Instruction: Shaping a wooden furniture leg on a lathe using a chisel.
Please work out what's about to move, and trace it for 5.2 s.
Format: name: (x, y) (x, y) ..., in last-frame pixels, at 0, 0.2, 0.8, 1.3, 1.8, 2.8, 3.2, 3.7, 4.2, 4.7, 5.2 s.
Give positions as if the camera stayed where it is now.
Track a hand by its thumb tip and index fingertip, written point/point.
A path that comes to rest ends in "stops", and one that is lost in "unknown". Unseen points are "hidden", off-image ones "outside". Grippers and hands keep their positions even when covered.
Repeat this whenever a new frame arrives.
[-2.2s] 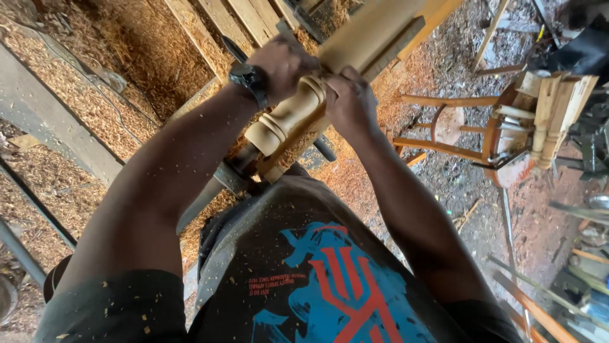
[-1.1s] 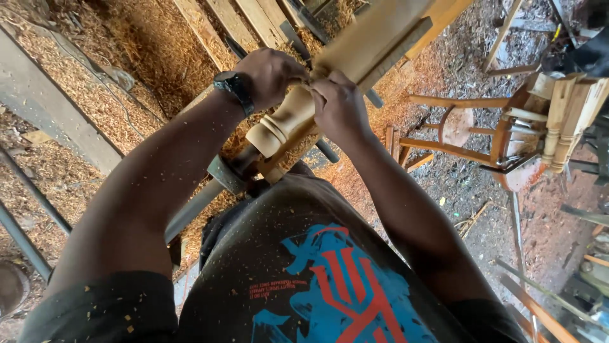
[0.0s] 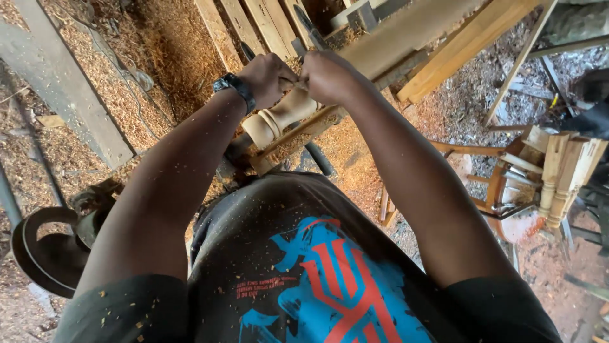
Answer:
folded strip of sandpaper: (298, 83) (298, 86) (297, 88) (296, 89) (297, 87) (290, 95) (285, 97) hidden hidden hidden hidden
left hand: (282, 85)/(296, 87) (281, 86)/(297, 90) (276, 97)/(285, 108) (278, 96)/(288, 103) (273, 90)/(292, 91) (276, 102)/(286, 107) (272, 100)/(281, 110) (284, 107)/(278, 110) (275, 98)/(277, 112) (276, 94)/(280, 106) (275, 92)/(274, 102)
right hand: (317, 88)/(310, 93) (317, 90)/(310, 92) (315, 89)/(306, 90) (313, 92)/(304, 89) (313, 92)/(310, 93) (316, 88)/(307, 92) (312, 90)/(304, 95) (300, 105)/(292, 103) (298, 104)/(293, 105) (298, 98)/(295, 101) (296, 93)/(296, 97)

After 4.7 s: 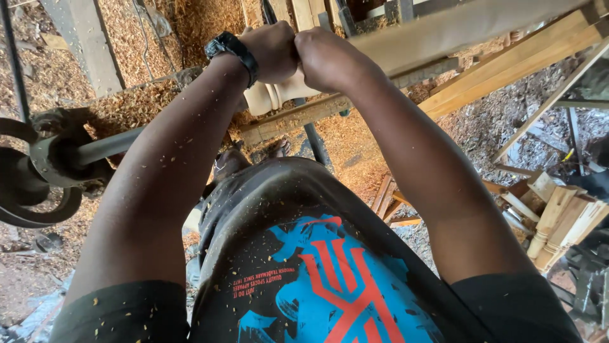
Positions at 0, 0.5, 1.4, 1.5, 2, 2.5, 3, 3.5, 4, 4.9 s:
folded strip of sandpaper: hidden hidden hidden hidden (294, 50) (372, 141) (373, 150) (367, 178) hidden hidden
left hand: (290, 56)/(291, 72) (289, 54)/(286, 66) (270, 58)/(263, 74) (269, 60)/(264, 75) (273, 49)/(283, 35) (279, 43)/(275, 73) (277, 46)/(252, 84) (193, 159)/(207, 163) (198, 180)/(188, 172) (192, 183)/(186, 176)
right hand: (313, 68)/(309, 70) (313, 62)/(311, 67) (291, 74)/(289, 82) (288, 72)/(290, 81) (307, 53)/(309, 62) (381, 155)/(378, 156) (381, 167)/(379, 162) (375, 183)/(375, 186) (392, 220)/(391, 220) (290, 141)/(293, 139)

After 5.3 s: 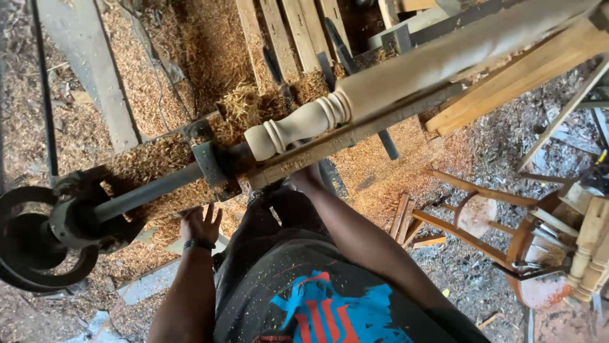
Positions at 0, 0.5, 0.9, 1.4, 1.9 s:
left hand: (200, 207)/(194, 212) (186, 208)/(186, 215) (187, 217)/(185, 208) (241, 247)/(241, 244) (251, 253)/(255, 256)
right hand: (277, 159)/(286, 156) (279, 174)/(296, 169) (312, 204)/(309, 192) (376, 196)/(377, 201) (379, 204)/(382, 210)

